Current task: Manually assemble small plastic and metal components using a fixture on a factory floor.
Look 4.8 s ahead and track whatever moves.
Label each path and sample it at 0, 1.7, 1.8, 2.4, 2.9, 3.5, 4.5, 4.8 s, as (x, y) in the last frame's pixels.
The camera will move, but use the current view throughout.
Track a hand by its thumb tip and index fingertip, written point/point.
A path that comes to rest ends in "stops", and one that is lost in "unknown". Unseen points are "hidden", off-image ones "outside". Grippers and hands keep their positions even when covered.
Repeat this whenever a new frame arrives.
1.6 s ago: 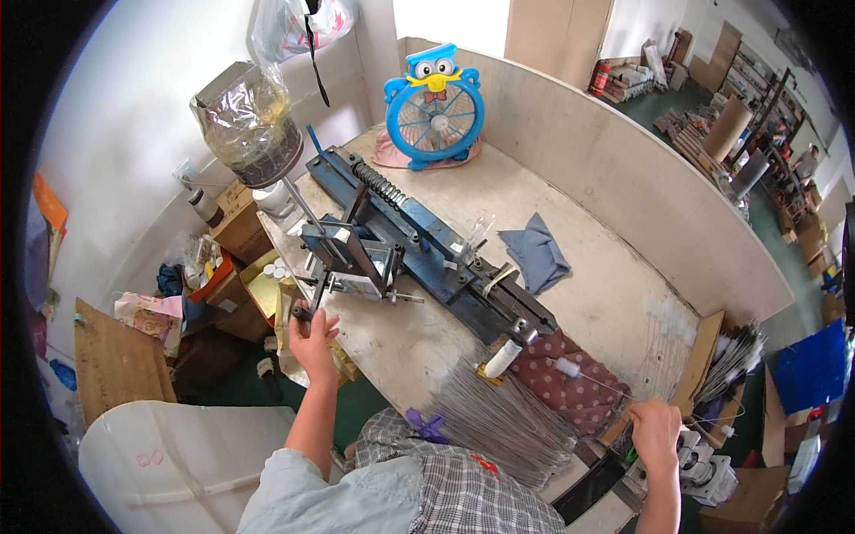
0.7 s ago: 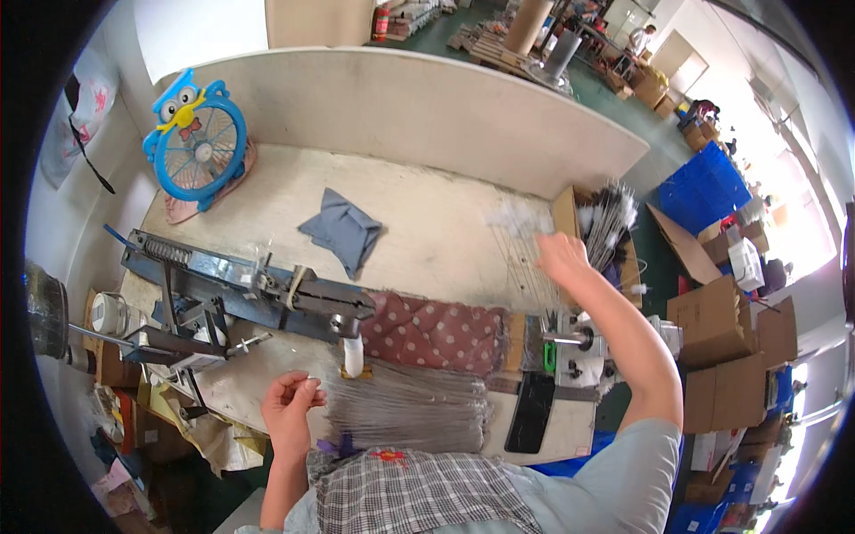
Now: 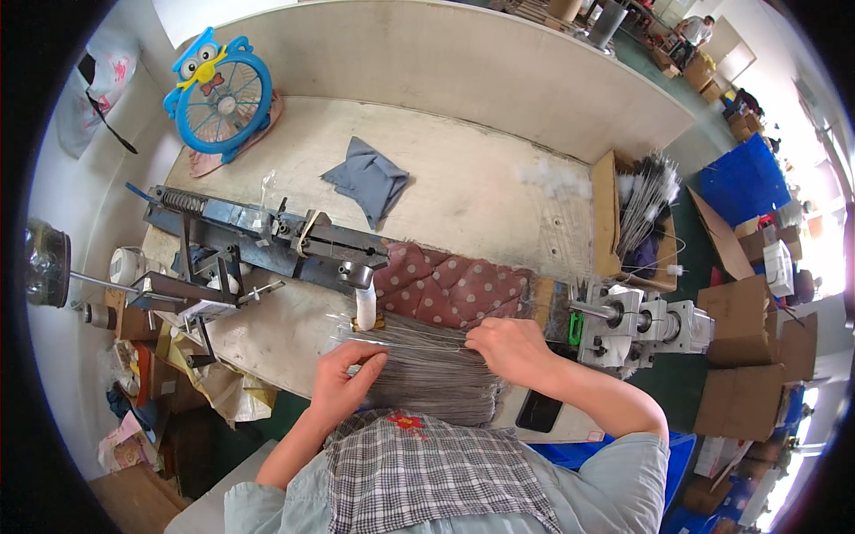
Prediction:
white-wrapped clamp lever: (365, 307) (365, 307) (365, 307) (410, 313) (375, 299) stops
small brass bristle holder: (367, 324) hidden hidden hidden (368, 320) hidden (471, 270) (485, 278)
thin wire brush stem: (427, 344) (447, 276) (437, 268) (480, 287) (454, 277) stops
tuft of white bristles: hidden hidden hidden hidden hidden hidden (291, 299) (453, 275)
left hand: (383, 360)/(384, 352) (411, 314)/(407, 304) (387, 315)/(380, 308) (417, 305)/(406, 329) (348, 324)/(340, 307) (332, 339)/(322, 329) (288, 307)/(294, 312) (450, 287)/(458, 288)
right hand: (475, 347)/(475, 343) (489, 291)/(490, 285) (475, 285)/(475, 278) (409, 264)/(406, 259) (393, 329)/(374, 320) (351, 340)/(338, 331) (483, 272)/(476, 257) (497, 282)/(493, 269)

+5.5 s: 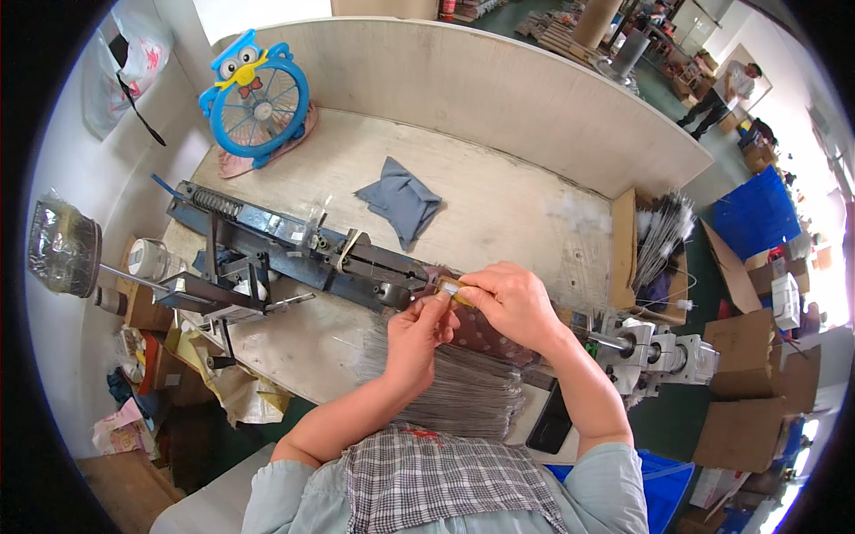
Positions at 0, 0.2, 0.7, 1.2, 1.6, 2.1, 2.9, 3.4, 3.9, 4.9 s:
white-wrapped clamp lever: (416, 323) (416, 323) (416, 323) (416, 323) (416, 323) (416, 323) (416, 323) (416, 323) (416, 323) (347, 321)
tuft of white bristles: (449, 288) (448, 290) (451, 289) (443, 291) (454, 294) (448, 294) (470, 294) stops
left hand: (442, 297)/(450, 308) (437, 292)/(457, 305) (430, 295)/(445, 294) (444, 299)/(449, 291) (434, 298)/(444, 293) (439, 297)/(445, 290) (395, 290)/(448, 291) (225, 336)/(240, 336) (249, 342)/(266, 337) (348, 319)/(398, 344)
right hand: (466, 292)/(465, 284) (470, 290)/(465, 290) (464, 308)/(467, 285) (466, 310)/(461, 292) (462, 309)/(465, 283) (463, 311)/(464, 293) (502, 324)/(503, 312) (501, 376)/(503, 366) (522, 375)/(524, 373) (623, 364)/(617, 348)

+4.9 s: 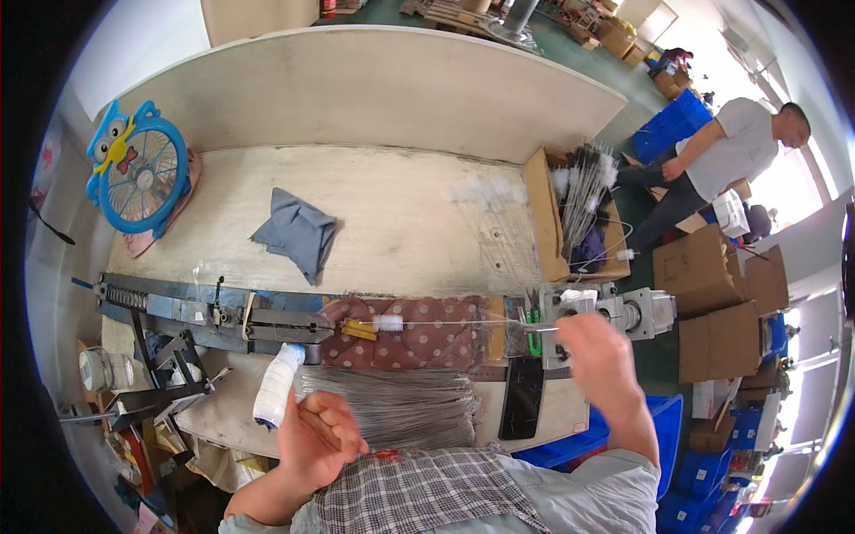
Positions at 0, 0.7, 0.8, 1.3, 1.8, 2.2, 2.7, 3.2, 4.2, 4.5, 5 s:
white-wrapped clamp lever: (277, 386) (263, 376) (263, 376) (285, 373) (355, 366) (342, 353) (348, 365) stops
small brass bristle holder: (358, 328) (358, 328) (358, 328) (358, 328) (358, 328) (367, 339) (379, 351) (424, 322) (371, 326) stops
thin wire brush stem: (448, 323) (473, 240) hidden hidden hidden hidden hidden hidden hidden hidden hidden
thin wire brush stem: (521, 324) (455, 304) (445, 311) (388, 319) (421, 322) (448, 324) stops
tuft of white bristles: hidden hidden hidden hidden hidden hidden (222, 375) (401, 324) (360, 328) (361, 326) (369, 327)
left hand: (278, 382)/(331, 396) (468, 276)/(466, 268) (461, 294)/(458, 281) (280, 365)/(310, 356) (349, 350)/(350, 352) (361, 360)/(342, 347) (216, 378)/(228, 378) (398, 334)/(411, 334) (335, 328)/(371, 324) (341, 331)/(363, 319) (366, 330)/(367, 320)
right hand: (573, 347)/(562, 333) (504, 320)/(502, 313) (493, 326)/(494, 319) (347, 329)/(348, 322) (366, 330)/(364, 318) (376, 334)/(367, 321) (393, 352)/(389, 340) (439, 322)/(436, 310) (379, 329)/(378, 317) (378, 335)/(373, 309) (396, 335)/(387, 319)

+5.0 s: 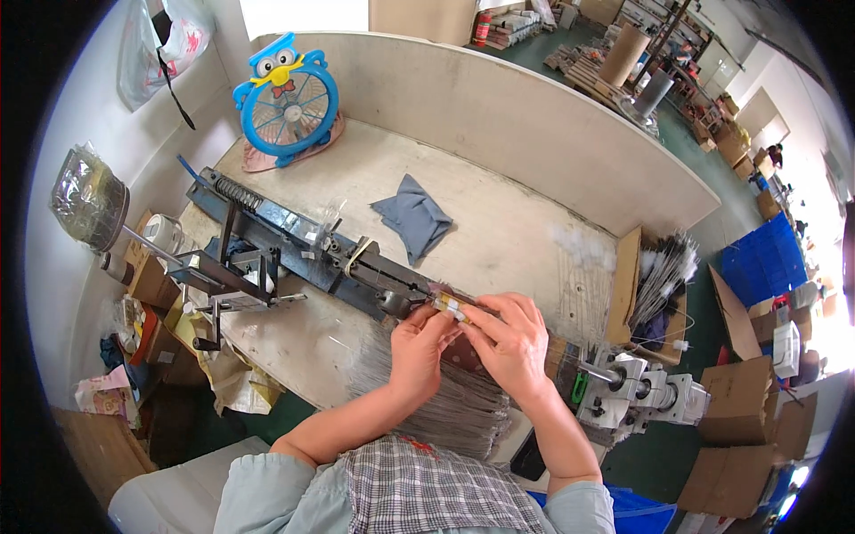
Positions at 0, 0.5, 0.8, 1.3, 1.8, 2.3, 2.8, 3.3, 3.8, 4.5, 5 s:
white-wrapped clamp lever: (412, 340) (412, 340) (412, 340) (412, 340) (412, 340) (412, 340) (412, 340) (423, 339) (376, 313) stops
thin wire brush stem: (515, 337) (515, 337) (515, 337) (515, 337) (515, 337) (515, 337) (515, 337) (515, 337) (515, 337) (550, 278) hidden
thin wire brush stem: hidden hidden hidden hidden hidden hidden hidden (462, 383) (661, 265) (535, 305) (441, 312)
left hand: (446, 314)/(449, 307) (444, 316)/(446, 310) (439, 313)/(442, 308) (442, 310)/(444, 307) (399, 303)/(447, 306) (219, 324)/(235, 329) (262, 333)/(273, 328) (406, 308)/(435, 326) (511, 391)/(513, 380) (539, 322)/(542, 316) (428, 368)/(431, 362)
right hand: (471, 327)/(470, 309) (466, 327)/(470, 310) (461, 326)/(464, 307) (461, 322)/(465, 296) (487, 339)/(491, 328) (500, 401)/(500, 396) (521, 395)/(521, 391) (514, 404)/(514, 394) (637, 370)/(636, 359) (566, 345)/(566, 338) (462, 325)/(465, 319)

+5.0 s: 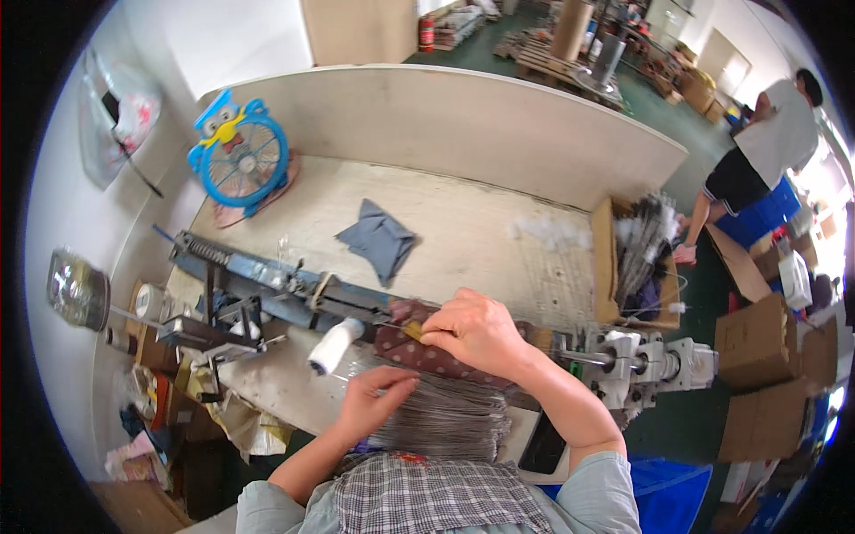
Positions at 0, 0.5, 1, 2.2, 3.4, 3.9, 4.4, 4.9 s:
white-wrapped clamp lever: (334, 346) (392, 364) stops
small brass bristle holder: (414, 330) (414, 330) (414, 330) (465, 334) (422, 327) stops
thin wire brush stem: (407, 330) (464, 340) (485, 341) stops
tuft of white bristles: hidden hidden hidden (432, 339) (396, 324) (403, 325) stops
left hand: (411, 385)/(413, 379) (405, 354)/(400, 370) (410, 351)/(407, 354) (438, 349)/(449, 351) (387, 326)/(416, 322) (410, 329)/(414, 323) (405, 331)/(410, 329) (411, 330)/(416, 324)
right hand: (429, 338)/(431, 332) (405, 324)/(410, 323) (438, 358)/(432, 346) (477, 339)/(480, 325) (414, 334)/(419, 312) (439, 338)/(434, 323) (425, 340)/(422, 315) (435, 338)/(432, 322)

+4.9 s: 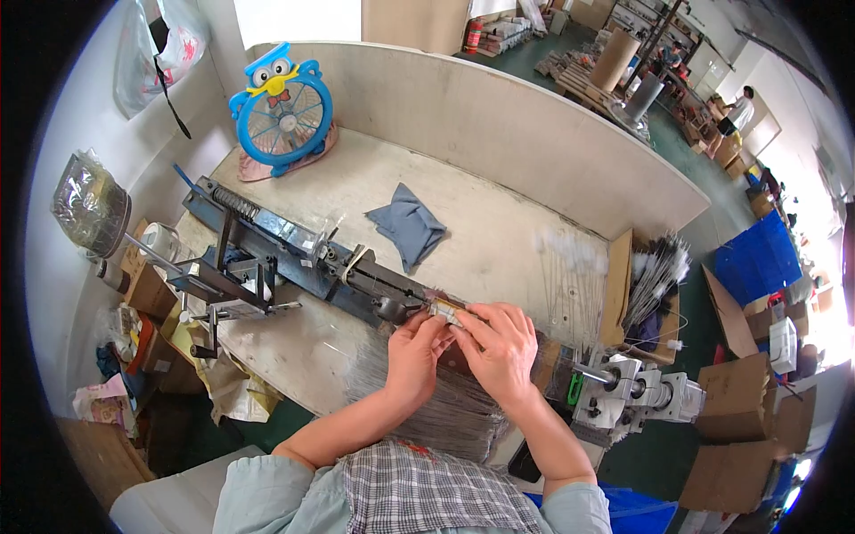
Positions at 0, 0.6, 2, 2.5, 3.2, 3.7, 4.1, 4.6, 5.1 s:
white-wrapped clamp lever: (411, 346) (411, 346) (411, 346) (411, 346) (384, 329) (376, 323) stops
thin wire brush stem: (511, 341) (511, 341) (511, 341) (511, 341) (511, 341) (518, 341) (524, 332) (542, 271) hidden
thin wire brush stem: hidden hidden hidden hidden (457, 391) (532, 266) (547, 251) (528, 288) (439, 304)
tuft of white bristles: (446, 314) (439, 312) (467, 319) (467, 319) (467, 319) (450, 327) (495, 282) (533, 243) hidden
left hand: (438, 318)/(443, 314) (433, 317)/(440, 309) (232, 326)/(244, 334) (239, 337)/(250, 335) (361, 306)/(400, 337) (523, 347)/(537, 319) (527, 336)/(531, 326) (541, 308)/(544, 302) (430, 368)/(433, 359)
right hand: (462, 330)/(462, 314) (454, 327)/(451, 310) (500, 400)/(501, 393) (512, 402)/(514, 402) (525, 409)/(522, 396) (562, 325)/(564, 307) (556, 328)/(560, 328) (559, 345)/(557, 340) (466, 324)/(469, 317)

